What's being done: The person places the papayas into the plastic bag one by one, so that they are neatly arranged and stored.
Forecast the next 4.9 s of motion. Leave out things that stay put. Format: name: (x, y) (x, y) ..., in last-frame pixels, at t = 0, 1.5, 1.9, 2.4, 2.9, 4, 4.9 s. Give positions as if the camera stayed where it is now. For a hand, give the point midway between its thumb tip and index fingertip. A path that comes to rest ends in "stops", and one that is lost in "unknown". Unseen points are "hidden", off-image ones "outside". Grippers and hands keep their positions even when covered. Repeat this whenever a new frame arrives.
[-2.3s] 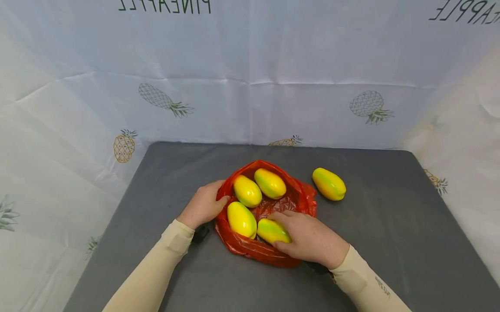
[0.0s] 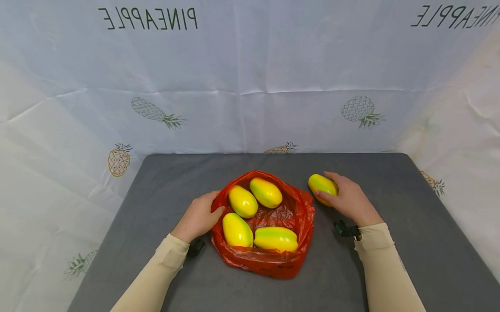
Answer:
yellow-green papaya: (323, 188) (322, 188) (322, 188) (324, 186) (323, 181) (298, 193) (280, 207)
right hand: (322, 183) (319, 185) (320, 185) (322, 184) (321, 179) (293, 191) (274, 208)

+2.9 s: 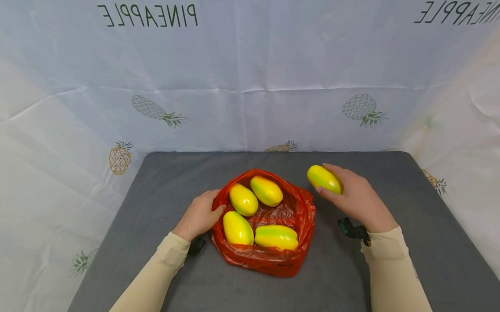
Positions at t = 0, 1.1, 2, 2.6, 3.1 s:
yellow-green papaya: (324, 180) (299, 192) (281, 206) (277, 210) (278, 212)
right hand: (322, 178) (293, 190) (275, 207) (272, 212) (274, 213)

